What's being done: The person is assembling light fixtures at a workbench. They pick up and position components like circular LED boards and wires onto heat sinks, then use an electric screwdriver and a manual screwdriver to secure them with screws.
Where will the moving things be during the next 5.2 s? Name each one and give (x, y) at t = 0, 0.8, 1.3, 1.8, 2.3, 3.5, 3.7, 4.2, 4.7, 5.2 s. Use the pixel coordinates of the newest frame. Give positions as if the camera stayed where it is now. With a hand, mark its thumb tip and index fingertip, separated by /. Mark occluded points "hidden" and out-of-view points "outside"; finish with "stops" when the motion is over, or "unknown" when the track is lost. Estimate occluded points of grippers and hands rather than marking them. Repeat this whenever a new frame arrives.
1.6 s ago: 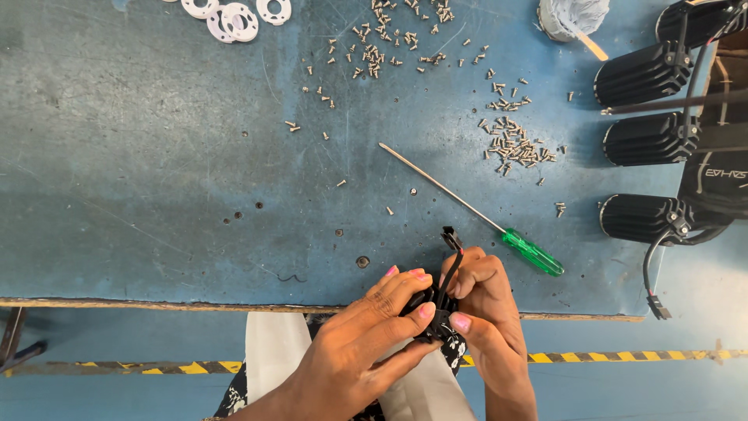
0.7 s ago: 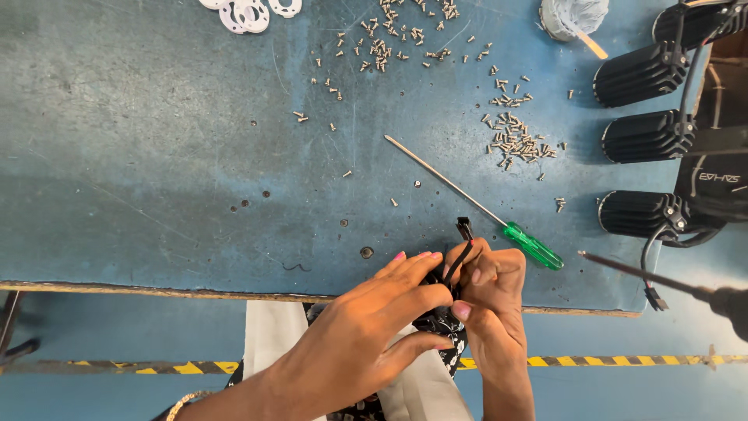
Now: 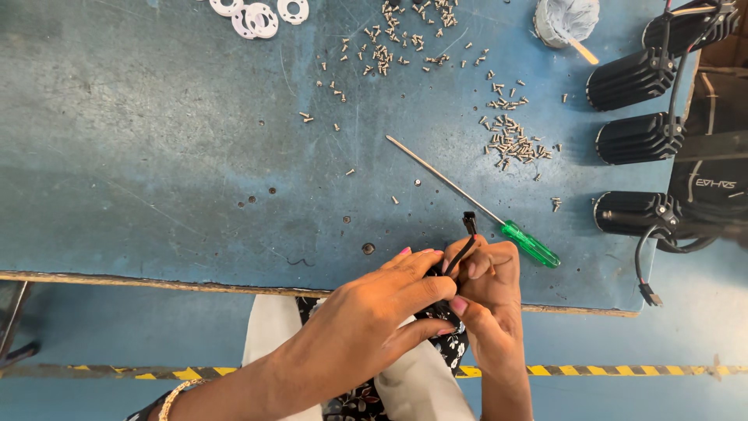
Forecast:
black finned heat sink with wire: (438, 309) (420, 298) (406, 290) (413, 293) (410, 298) (411, 294) (410, 294) (411, 302) stops
olive green electric screwdriver: (706, 285) (706, 285) (706, 285) (706, 285) hidden outside outside hidden hidden hidden
left hand: (446, 334)/(443, 292) (431, 303)/(422, 277) (426, 295)/(441, 285) (428, 295)/(432, 279) (426, 304)/(432, 286) (427, 296)/(438, 281) (428, 296)/(438, 280) (417, 309)/(431, 282) (425, 335)/(428, 282) (425, 336)/(423, 287)
right hand: (458, 306)/(477, 271) (449, 307)/(471, 276) (450, 282)/(468, 257) (459, 309)/(478, 286) unknown

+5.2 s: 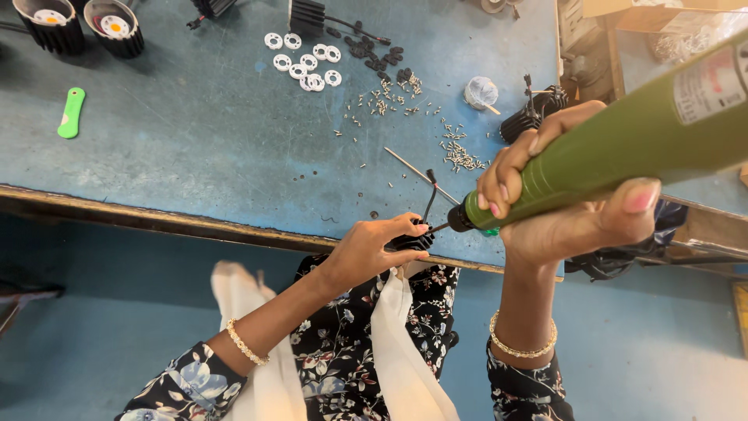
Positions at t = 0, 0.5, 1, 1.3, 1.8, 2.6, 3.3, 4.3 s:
black finned heat sink with wire: (411, 239) (410, 239) (410, 235) (411, 236) (411, 233) (411, 234) (412, 234) (428, 249)
olive green electric screwdriver: (602, 150) (630, 144) (629, 160) (622, 160) (613, 166) (592, 179) (603, 132) (654, 145)
left hand: (423, 258)/(418, 230) (422, 257)/(418, 227) (423, 258)/(416, 214) (424, 259)/(414, 216) (424, 257)/(415, 216) (424, 257)/(416, 217) (423, 258)/(414, 217) (444, 283)/(434, 242)
right hand: (659, 194)/(546, 153) (721, 195)/(574, 158) (712, 209)/(578, 167) (712, 211)/(579, 167) (712, 210)/(584, 165) (542, 153)/(566, 164) (510, 137)/(535, 145) (685, 91)/(672, 116)

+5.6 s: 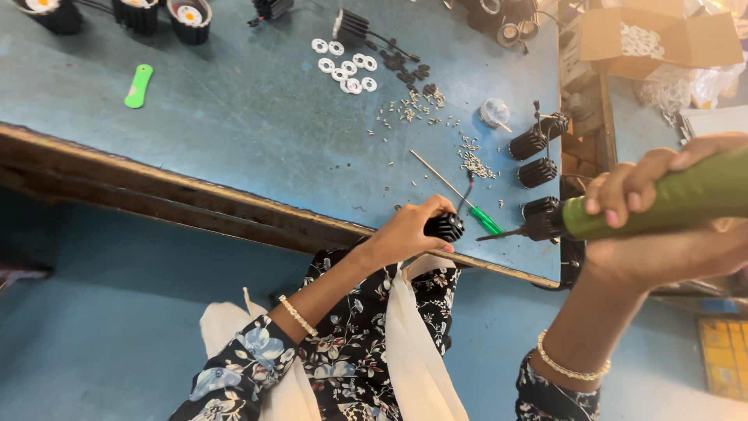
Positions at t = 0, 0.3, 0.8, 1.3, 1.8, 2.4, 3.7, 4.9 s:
olive green electric screwdriver: (666, 199) (676, 167) outside stops
green-handled manual screwdriver: (457, 194) (457, 194) (457, 194) (503, 197) (578, 225) (576, 224) (538, 192) (544, 202)
right hand: outside/(665, 191) outside/(649, 177) (549, 200)/(556, 190) (537, 223)/(545, 217) (643, 231)/(641, 225) (638, 228)/(637, 223) (567, 176)/(570, 164) (678, 176)/(619, 198)

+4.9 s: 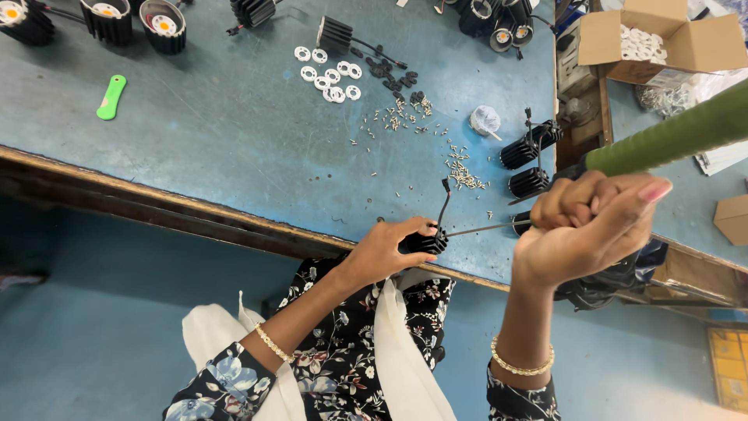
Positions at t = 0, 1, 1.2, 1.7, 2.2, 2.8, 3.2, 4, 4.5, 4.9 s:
green-handled manual screwdriver: (520, 222) (524, 208) (522, 202) (521, 213) (517, 210) (525, 231) (522, 226) (522, 200) (525, 219) (524, 221)
right hand: (658, 196)/(600, 215) (653, 129)/(615, 180) (641, 143)/(598, 180) (627, 152)/(597, 193) (627, 162)/(584, 199) (647, 205)/(590, 224) (644, 188)/(609, 214) (614, 139)/(583, 163) (565, 192)/(565, 179) (556, 210)/(557, 199)

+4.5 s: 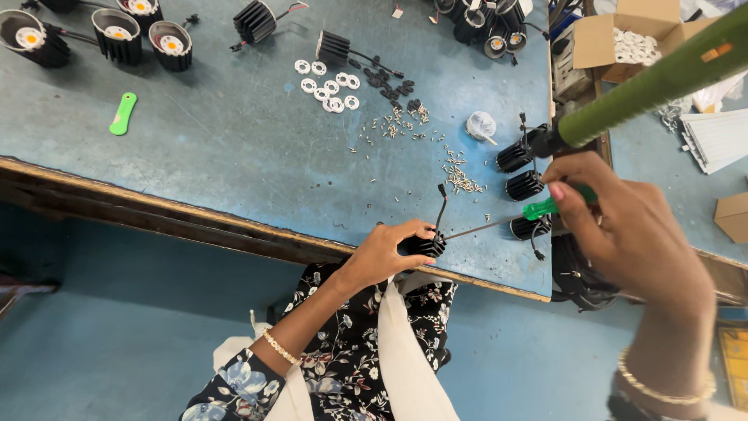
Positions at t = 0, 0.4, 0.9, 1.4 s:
right hand: (554, 188)/(555, 176) (548, 206)/(549, 196) (631, 173)/(599, 217) (629, 179)/(585, 201)

